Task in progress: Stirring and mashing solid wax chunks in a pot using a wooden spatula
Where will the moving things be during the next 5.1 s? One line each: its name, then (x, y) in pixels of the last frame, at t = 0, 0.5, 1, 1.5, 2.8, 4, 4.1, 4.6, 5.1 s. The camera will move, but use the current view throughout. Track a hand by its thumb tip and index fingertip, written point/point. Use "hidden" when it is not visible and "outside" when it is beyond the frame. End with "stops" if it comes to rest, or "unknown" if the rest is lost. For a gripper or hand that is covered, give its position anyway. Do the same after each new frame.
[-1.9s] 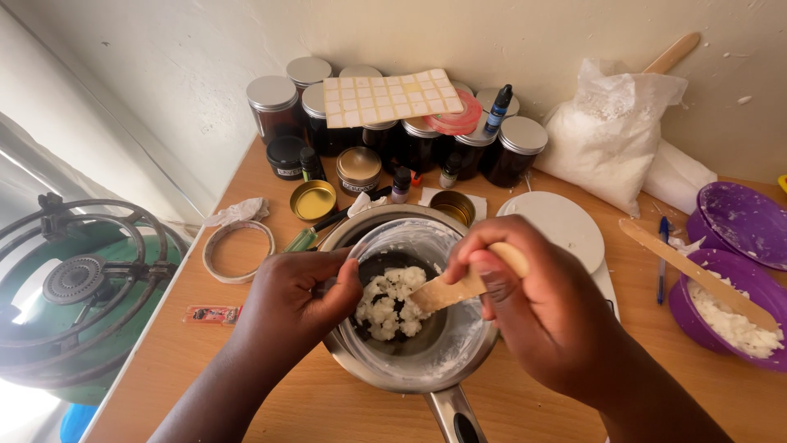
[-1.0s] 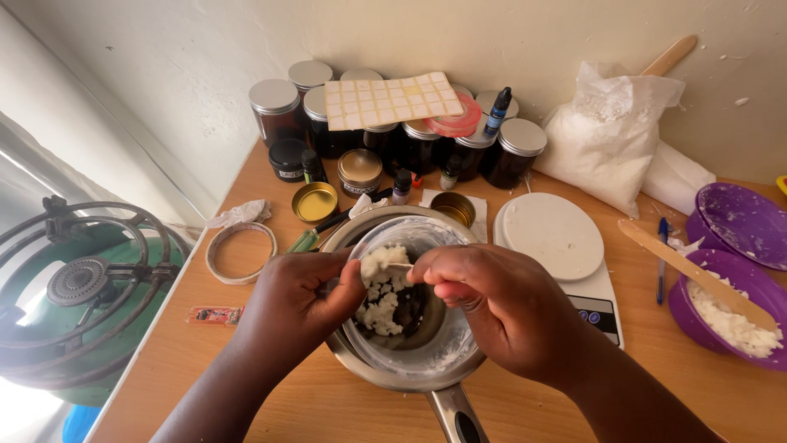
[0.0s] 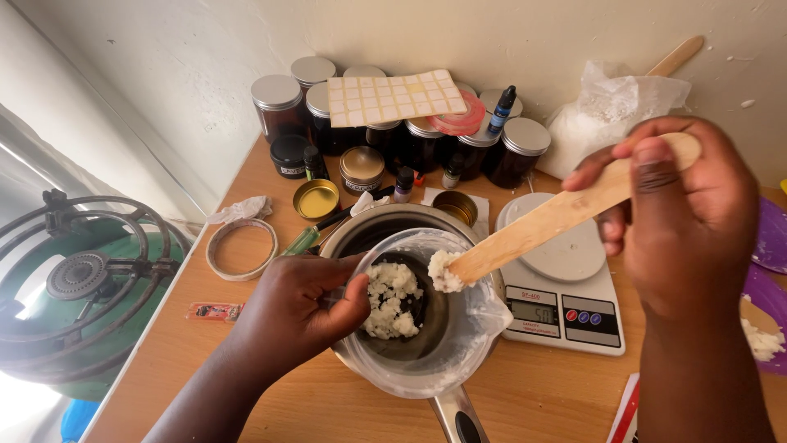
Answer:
wooden spatula: (572, 207) (625, 193) (597, 210) (551, 212) (632, 174) (548, 176) (552, 174) (613, 169) (597, 215)
clear plastic measuring jug with wax chunks: (421, 313) (422, 313) (418, 305) (416, 302) (419, 303) (414, 301) (414, 301) (410, 289) (406, 283)
left hand: (367, 279)/(340, 309) (364, 279)/(331, 307) (355, 269)/(319, 302) (353, 266)/(318, 301) (355, 269)/(319, 302) (349, 271)/(313, 297) (350, 270)/(317, 299) (345, 260)/(314, 292) (345, 252)/(312, 286)
right hand: (642, 135)/(630, 156) (737, 116)/(706, 139) (734, 148)/(673, 152) (612, 180)/(578, 168) (765, 121)/(726, 126) (609, 129)/(607, 134) (615, 129)/(614, 133) (713, 122)/(702, 121) (649, 182)/(643, 173)

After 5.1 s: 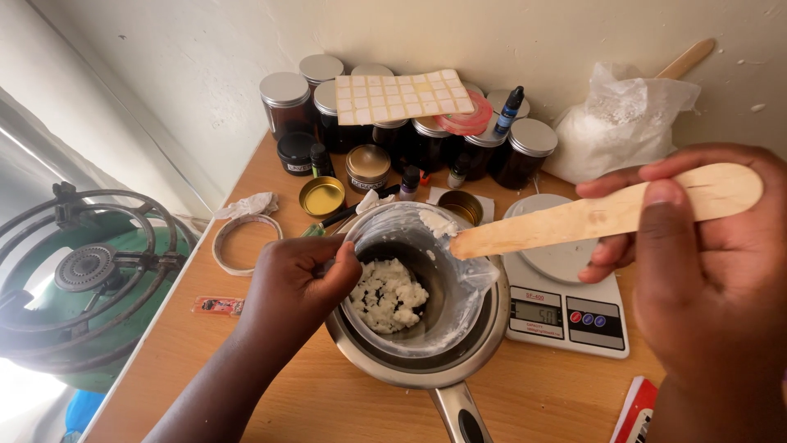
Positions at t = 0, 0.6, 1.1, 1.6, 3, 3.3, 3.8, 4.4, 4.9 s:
wooden spatula: (607, 215) (559, 203) (508, 228) (431, 283) (467, 252) (467, 252) (467, 252) (467, 252) (455, 266)
clear plastic measuring jug with wax chunks: (413, 281) (414, 282) (417, 292) (416, 298) (413, 282) stops
left hand: (353, 249)/(320, 282) (349, 251)/(316, 279) (352, 255)/(317, 286) (366, 265)/(340, 298) (352, 248)/(322, 282) (347, 245)/(362, 249) (347, 249)/(360, 246) (349, 251)/(337, 282) (353, 249)/(322, 283)
right hand: (661, 182)/(655, 173) (612, 183)/(615, 170) (557, 228)/(539, 232) (451, 279)/(441, 253) (552, 345)/(514, 334) (664, 430)/(617, 412) (590, 410)/(590, 407) (485, 419)/(460, 390) (485, 292)/(481, 234)

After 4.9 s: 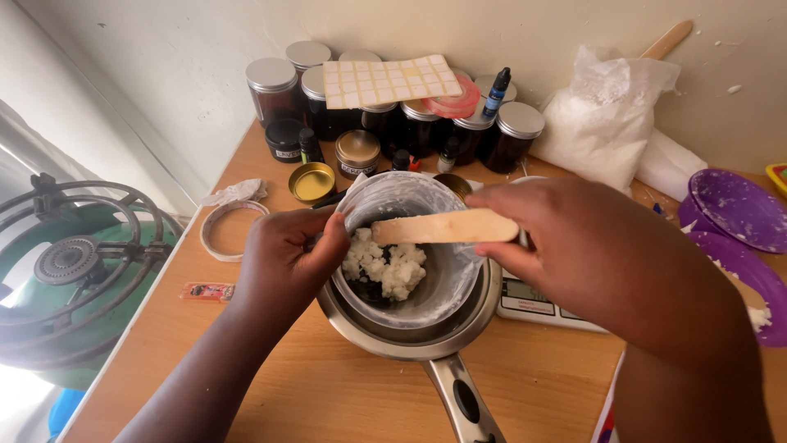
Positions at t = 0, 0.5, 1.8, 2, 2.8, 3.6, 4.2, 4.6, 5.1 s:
wooden spatula: (444, 228) (416, 227) (404, 216) (391, 212) (408, 212) (429, 216) (431, 230) (431, 209) (413, 210)
left hand: (342, 220)/(311, 255) (342, 222)/(318, 258) (344, 226)/(312, 259) (345, 222)/(313, 259) (347, 228)/(315, 262) (347, 227)/(315, 262) (348, 222)/(315, 259) (346, 223)/(328, 262) (350, 227)/(320, 262)
right hand: (474, 257)/(469, 201) (415, 260)/(415, 241) (410, 225)/(403, 221) (409, 244)/(393, 233) (419, 218)/(404, 218) (443, 206)/(423, 216) (417, 277)/(429, 263) (444, 236)/(415, 230) (422, 212)/(408, 208)

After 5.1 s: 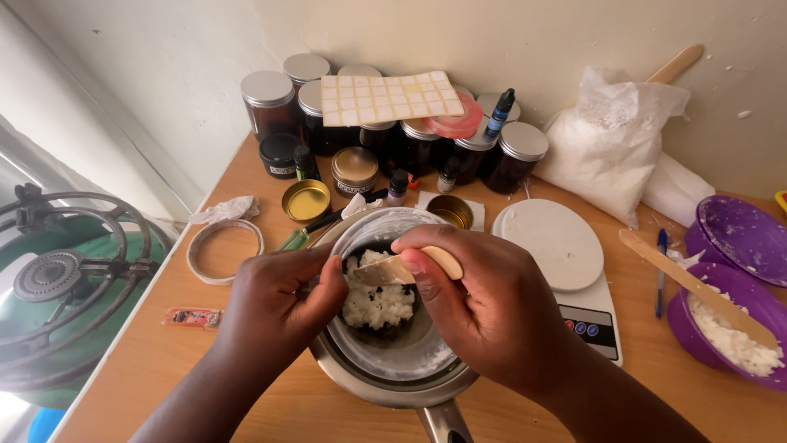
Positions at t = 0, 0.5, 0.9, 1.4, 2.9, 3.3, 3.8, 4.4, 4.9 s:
wooden spatula: (403, 267) (409, 267) (417, 265) (416, 287) (436, 283) (427, 267) (409, 266) (430, 271) (430, 262)
right hand: (415, 259)/(400, 251) (418, 256)/(409, 252) (432, 241)/(416, 245) (411, 275)/(420, 285) (417, 294)/(423, 289) (425, 282)/(414, 262) (423, 265)/(407, 255) (448, 255)/(426, 254) (447, 251)/(429, 247)

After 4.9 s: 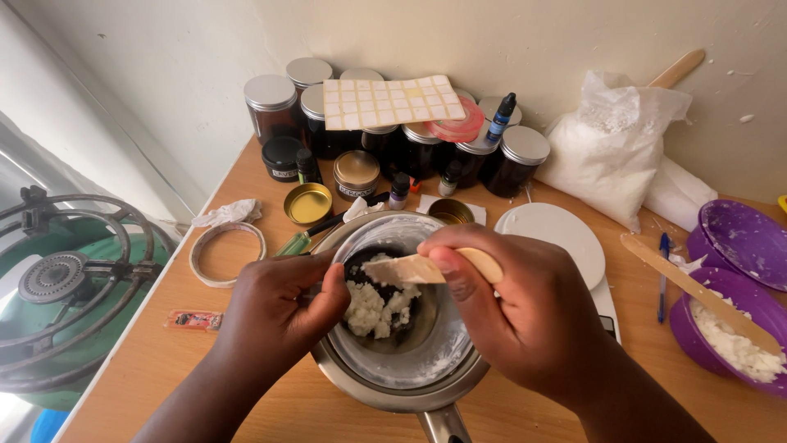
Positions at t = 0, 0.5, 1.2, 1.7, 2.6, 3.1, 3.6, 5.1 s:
wooden spatula: (430, 268) (408, 278) (416, 293) (413, 295) (398, 307) (425, 294) (422, 258) (432, 296)
right hand: (448, 258)/(430, 253) (409, 293)/(398, 273) (428, 280)/(413, 273) (426, 275)/(409, 276) (401, 308)/(390, 294) (403, 306)/(406, 291) (430, 250)/(423, 236) (415, 300)/(417, 300)

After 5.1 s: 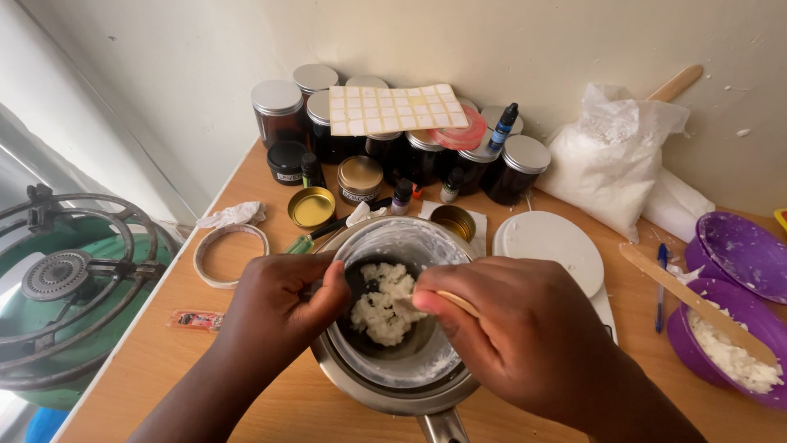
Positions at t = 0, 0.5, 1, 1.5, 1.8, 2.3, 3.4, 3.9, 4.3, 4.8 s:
wooden spatula: (437, 299) (408, 268) (401, 283) (399, 286) (412, 286) (411, 304) (381, 305) (435, 297) (434, 271) (422, 266)
clear plastic measuring jug with wax chunks: (401, 302) (397, 296) (393, 287) (395, 290) (396, 286) (399, 290) (400, 298) (404, 300) stops
left hand: (342, 270)/(306, 304) (340, 261)/(306, 299) (329, 252)/(292, 292) (324, 253)/(293, 294) (327, 253)/(292, 294) (330, 258)/(301, 301) (338, 263)/(314, 305) (345, 267)/(310, 305) (348, 270)/(319, 310) (348, 270)/(326, 310)
right hand: (421, 303)/(421, 303) (401, 274)/(391, 269) (413, 245)/(403, 235) (406, 257)/(416, 243) (427, 290)/(425, 241) (416, 328)/(417, 294) (386, 290)/(367, 296) (428, 306)/(423, 317) (456, 281)/(426, 280) (420, 278)/(401, 279)

